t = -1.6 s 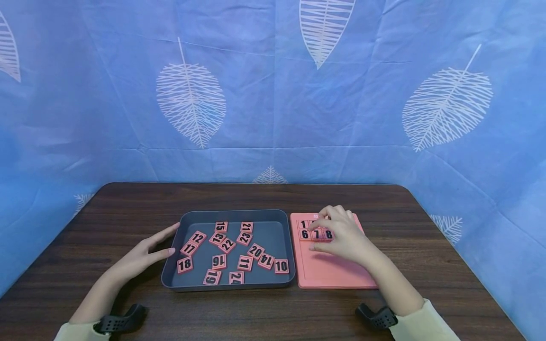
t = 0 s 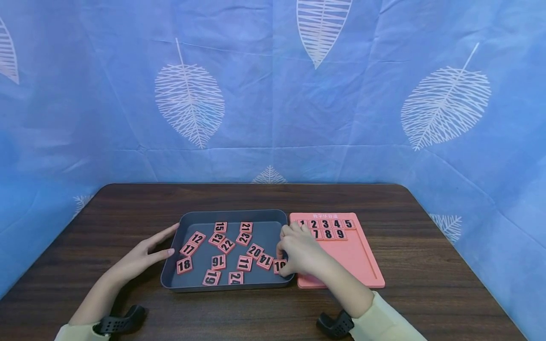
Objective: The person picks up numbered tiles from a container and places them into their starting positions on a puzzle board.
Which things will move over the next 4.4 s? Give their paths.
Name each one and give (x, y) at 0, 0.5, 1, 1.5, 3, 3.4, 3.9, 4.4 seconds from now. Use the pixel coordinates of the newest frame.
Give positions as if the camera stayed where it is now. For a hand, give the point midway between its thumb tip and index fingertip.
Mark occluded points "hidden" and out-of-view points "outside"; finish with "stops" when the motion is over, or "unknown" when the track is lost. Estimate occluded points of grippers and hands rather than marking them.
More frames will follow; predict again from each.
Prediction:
pink number 10 tile: (280, 267) (281, 256) (304, 238) (339, 237) (353, 233) stops
right hand: (285, 269) (286, 259) (309, 241) (343, 239) (358, 233) (358, 234) (337, 233) (289, 245)

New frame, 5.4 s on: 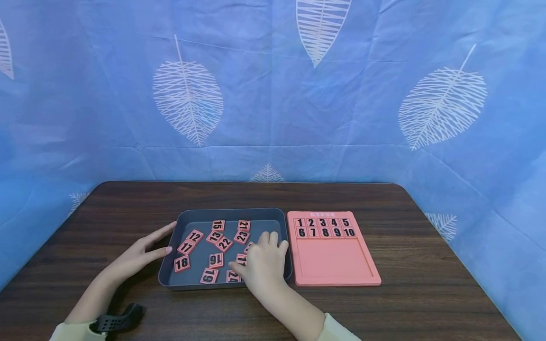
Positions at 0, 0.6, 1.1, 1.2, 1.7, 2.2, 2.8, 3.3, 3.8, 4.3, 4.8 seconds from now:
pink number 11 tile: (241, 260) (239, 259) (243, 254) (247, 253) (276, 248) (299, 238) (305, 244) stops
right hand: (246, 266) (246, 263) (248, 259) (251, 258) (280, 252) (304, 243) (310, 247) (307, 246) (307, 243) (293, 237) (265, 247)

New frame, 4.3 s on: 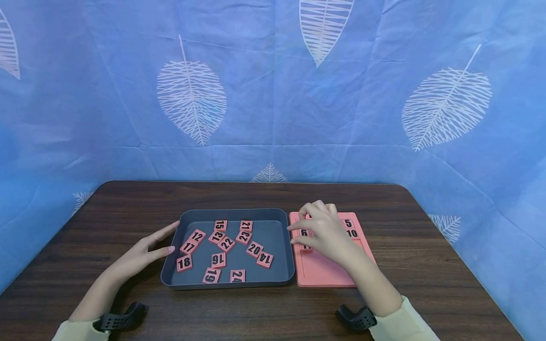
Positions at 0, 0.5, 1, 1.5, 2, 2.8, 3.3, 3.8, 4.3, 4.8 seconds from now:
pink number 12 tile: (197, 237) (197, 237) (197, 237) (197, 237) (197, 237) (197, 236) (199, 232) (232, 234) (277, 240) (315, 241)
right hand: (295, 237) (267, 246) (244, 255) (219, 249) (207, 233) (204, 237) (208, 233) (241, 236) (286, 242) (322, 243)

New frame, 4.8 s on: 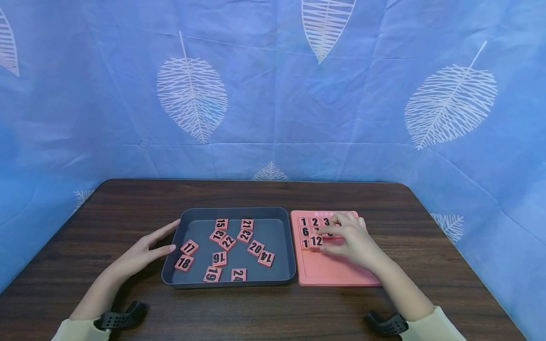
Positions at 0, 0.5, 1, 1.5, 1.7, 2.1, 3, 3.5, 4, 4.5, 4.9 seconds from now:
right hand: (324, 242) (329, 244) (327, 244) (313, 242) (298, 242) (271, 250) (234, 247) (221, 235) (222, 237) (224, 241) (227, 236)

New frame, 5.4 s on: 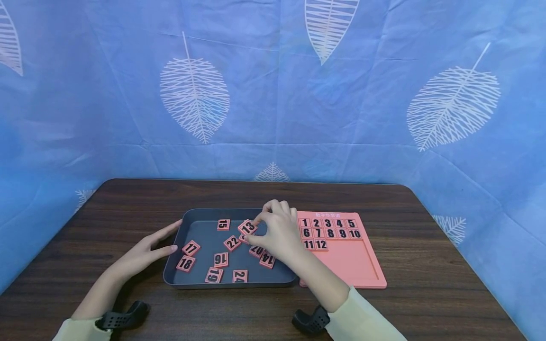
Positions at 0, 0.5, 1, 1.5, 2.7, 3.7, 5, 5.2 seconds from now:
pink number 13 tile: (247, 227) (290, 229) (323, 236) (337, 243) stops
pink number 14 tile: (268, 260) (268, 260) (268, 260) (268, 260) (268, 260) (266, 255) (278, 249) (289, 244)
right hand: (256, 232) (298, 236) (332, 242) (345, 249) (323, 243) (274, 254) (289, 255) (300, 252)

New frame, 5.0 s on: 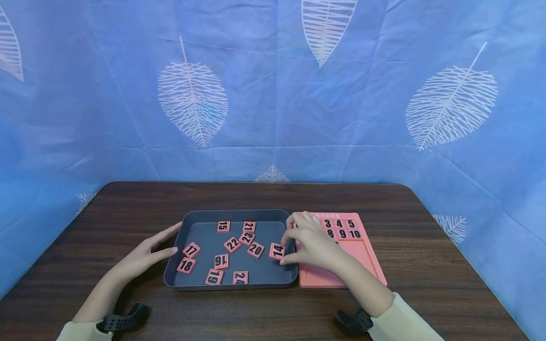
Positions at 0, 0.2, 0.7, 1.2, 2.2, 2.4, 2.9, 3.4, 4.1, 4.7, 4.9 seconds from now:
pink number 14 tile: (277, 251) (288, 246) (327, 239) (349, 244) stops
right hand: (288, 257) (300, 254) (335, 248) (357, 252) (356, 251) (352, 244) (315, 236) (260, 239) (225, 231) (228, 229) (229, 228)

